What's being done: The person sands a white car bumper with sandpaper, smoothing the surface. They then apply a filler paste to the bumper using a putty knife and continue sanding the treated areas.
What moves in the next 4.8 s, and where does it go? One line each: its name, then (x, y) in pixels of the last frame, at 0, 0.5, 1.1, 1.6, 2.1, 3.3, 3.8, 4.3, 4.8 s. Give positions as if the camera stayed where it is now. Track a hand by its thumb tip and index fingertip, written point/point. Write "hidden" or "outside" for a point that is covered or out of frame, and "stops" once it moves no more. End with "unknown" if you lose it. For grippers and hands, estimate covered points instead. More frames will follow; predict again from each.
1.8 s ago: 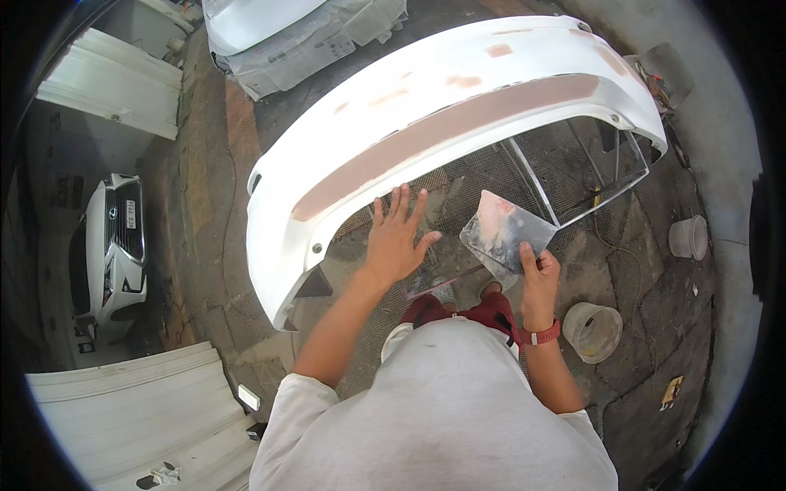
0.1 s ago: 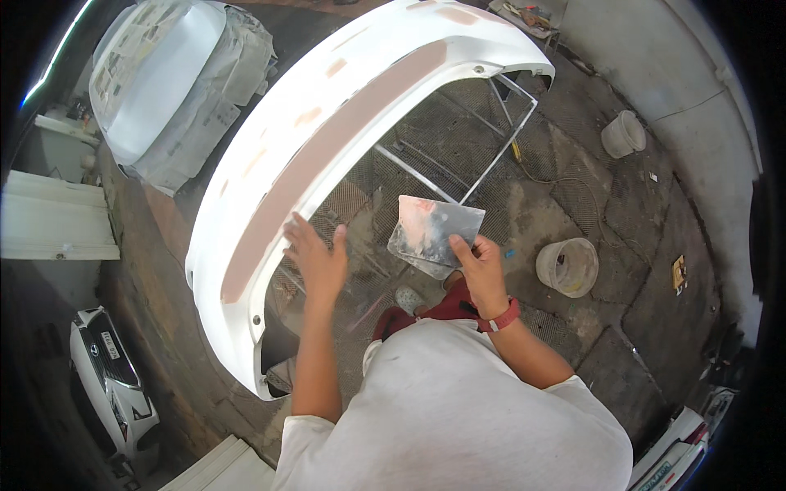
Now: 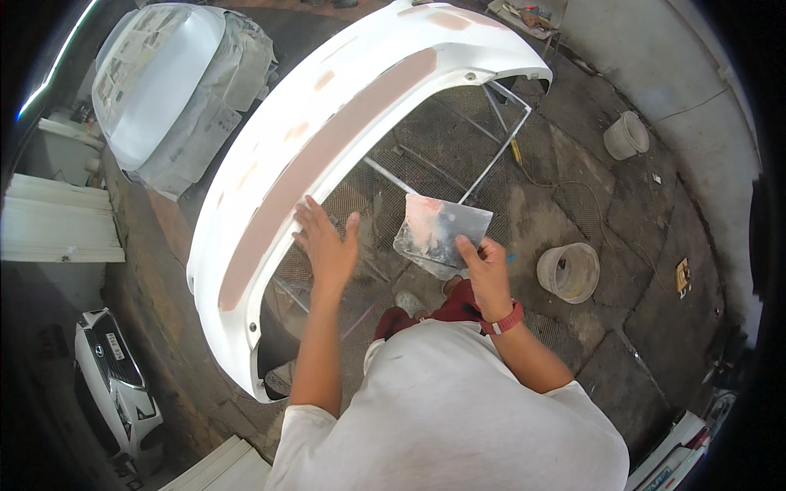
metal putty scraper with pink filler: (446, 230) (562, 193) (540, 165) (399, 139) (388, 161) (368, 190) (379, 196) (382, 184) (386, 189)
metal putty scraper with speckled filler: (426, 258) (537, 207) (533, 187) (513, 99) (472, 68) (445, 104) (445, 73) (435, 97) (416, 90)
left hand: (355, 216)/(305, 201) (405, 115)/(375, 79) (516, 149)/(505, 136) (362, 128)/(365, 122) (348, 144)/(351, 137) (330, 185)/(325, 177) (340, 191)/(334, 184) (344, 190)/(343, 180) (353, 196)/(355, 187)
right hand: (461, 239)/(453, 240) (572, 209)/(563, 210) (553, 186)/(550, 184) (522, 106)/(530, 91) (480, 51)/(482, 48) (449, 98)/(445, 86) (446, 57)/(449, 54) (430, 83)/(425, 78) (414, 75)/(414, 72)

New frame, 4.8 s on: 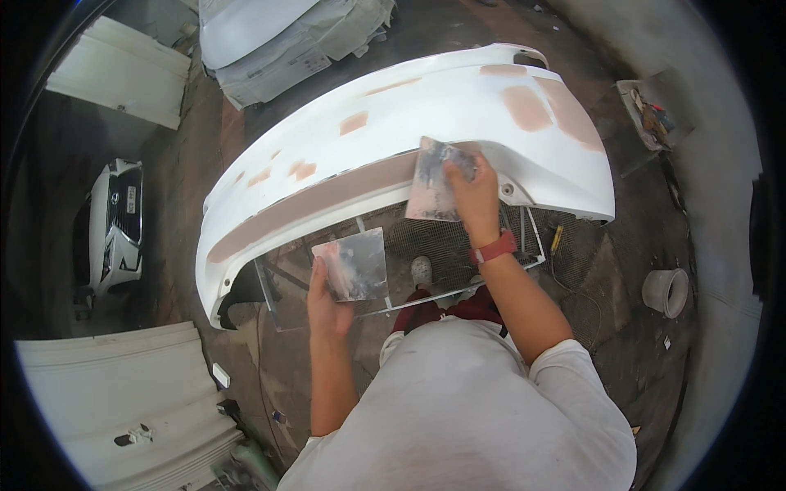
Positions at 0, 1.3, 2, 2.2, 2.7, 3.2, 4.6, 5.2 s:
metal putty scraper with pink filler: (352, 264) (388, 290) (573, 365) (622, 369) (673, 362) (716, 341) hidden hidden
metal putty scraper with speckled filler: (441, 180) (454, 340) (604, 355) (638, 343) (701, 346) (721, 311) hidden hidden
left hand: (318, 260)/(331, 246) (373, 293)/(377, 275) (587, 340)/(585, 339) (634, 347)/(632, 346) (700, 343)/(708, 316) (724, 319)/(720, 318) unknown
right hand: (446, 164)/(454, 155) (444, 357)/(450, 337) (607, 376)/(607, 368) (631, 380)/(631, 368) (680, 369)/(675, 369) (721, 341)/(718, 351) unknown

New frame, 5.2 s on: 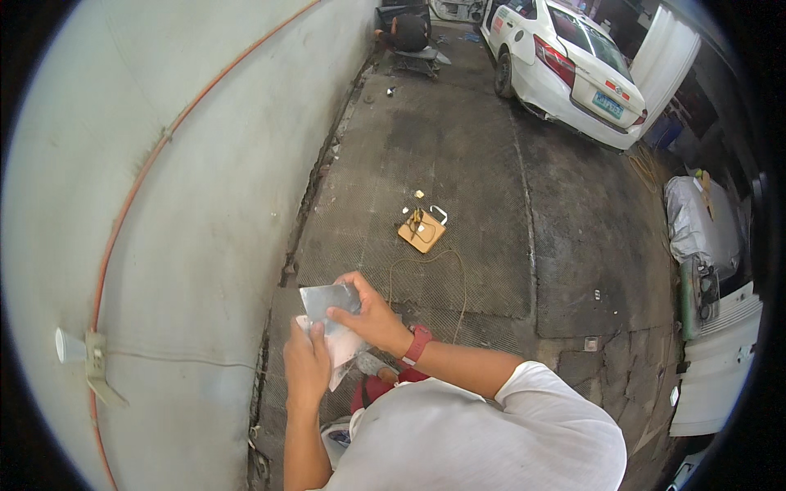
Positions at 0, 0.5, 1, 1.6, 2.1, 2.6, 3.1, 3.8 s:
metal putty scraper with pink filler: (333, 314) (273, 243) (318, 145) (299, 107) (264, 122) (251, 126) (242, 135) (254, 124)
metal putty scraper with speckled filler: (329, 357) (284, 298) (290, 151) (280, 127) (256, 141) (252, 144) (237, 139) (259, 136)
left hand: (317, 326)/(313, 324) (265, 258)/(272, 260) (302, 152)/(291, 153) (289, 124)/(289, 126) (268, 131)/(263, 134) (263, 126)/(255, 137) (243, 132)/(239, 141) (262, 127)/(255, 136)
right hand: (331, 311)/(338, 288) (270, 240)/(264, 219) (318, 133)/(322, 129) (295, 102)/(296, 98) (259, 119)/(258, 114) (247, 125)/(238, 123) (237, 132)/(232, 134) (248, 124)/(236, 126)

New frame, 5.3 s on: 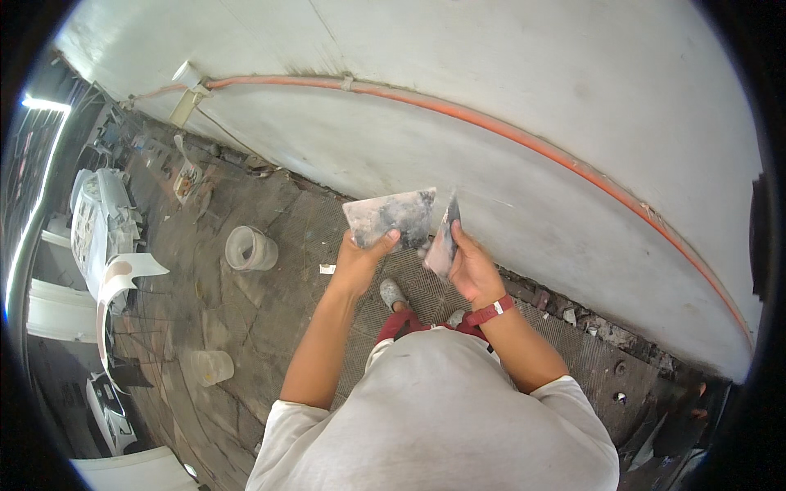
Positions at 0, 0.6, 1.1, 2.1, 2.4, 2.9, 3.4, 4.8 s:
metal putty scraper with pink filler: (443, 238) (455, 225) (447, 216) (430, 275) (457, 233) (414, 224) (430, 214) (330, 251)
metal putty scraper with speckled filler: (392, 220) (399, 235) (397, 230) (407, 232) (400, 241) (388, 248) (377, 280) (309, 276)
left hand: (399, 232)/(394, 219) (413, 253)/(412, 239) (414, 247)/(410, 239) (410, 251)/(403, 224) (400, 254)/(395, 234) (409, 261)/(405, 255) (370, 275)/(374, 273) (293, 272)/(300, 268)
right hand: (453, 226)/(436, 229) (445, 218)/(462, 202) (440, 204)/(455, 191) (431, 237)/(423, 232) (458, 219)/(444, 227) (417, 215)/(425, 202) (422, 215)/(432, 204) (337, 261)/(345, 263)

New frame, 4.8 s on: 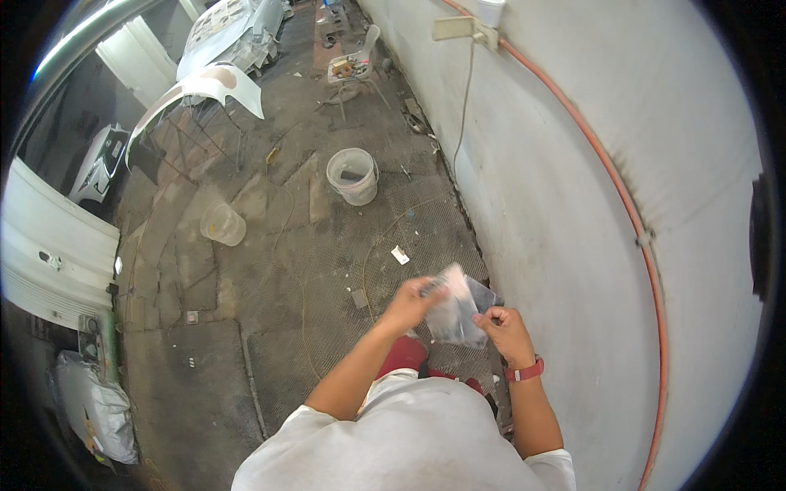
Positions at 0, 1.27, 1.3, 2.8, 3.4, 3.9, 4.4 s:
metal putty scraper with pink filler: (483, 301) (363, 197) (362, 188) (340, 172) (318, 223) (341, 216) (360, 200)
metal putty scraper with speckled filler: (452, 307) (329, 221) (331, 219) (309, 226) (319, 249) (295, 240) (320, 251)
left hand: (444, 292)/(446, 288) (336, 226)/(329, 223) (337, 225)/(331, 223) (316, 234)/(318, 231) (335, 242)/(338, 241) (297, 242)/(300, 244) (295, 250)/(311, 245)
right hand: (481, 316)/(482, 322) (366, 188)/(360, 196) (365, 179)/(361, 186) (335, 173)/(341, 173) (317, 216)/(324, 200) (355, 225)/(342, 218) (373, 195)/(370, 190)

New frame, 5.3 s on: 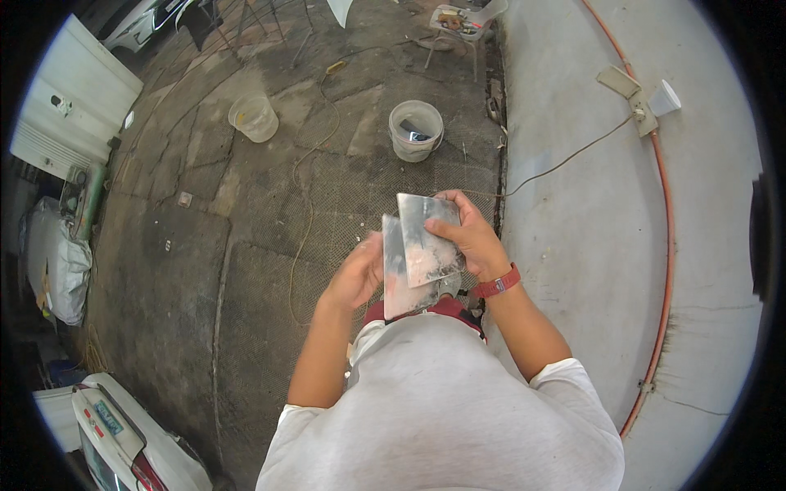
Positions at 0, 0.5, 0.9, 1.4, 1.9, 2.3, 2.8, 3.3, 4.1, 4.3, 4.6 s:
metal putty scraper with pink filler: (400, 280) (394, 242) (403, 256) (395, 295) (382, 231) (391, 252) (392, 252) (391, 234) (398, 231) (388, 215) (410, 200)
metal putty scraper with speckled filler: (430, 238) (432, 232) (449, 214) (425, 243) (440, 219) (441, 224) (443, 225) (447, 208) (412, 264) (441, 228) (469, 183)
left hand: (382, 236)/(406, 221) (415, 240)/(410, 234) (404, 233)/(395, 220) (409, 246)/(404, 227) (400, 252)/(386, 219) (407, 271)/(408, 244) (414, 270)/(411, 239) (413, 255)/(405, 230) (403, 249)/(392, 207) (393, 231)/(388, 212) (413, 214)/(413, 208)
right hand: (430, 217)/(437, 198) (431, 220)/(443, 199) (445, 205)/(459, 183) (428, 226)/(434, 197) (445, 200)/(458, 182) (440, 208)/(447, 183) (439, 215)/(446, 187) (439, 200)/(449, 177) (416, 242)/(411, 221) (454, 216)/(434, 220) (475, 175)/(469, 172)

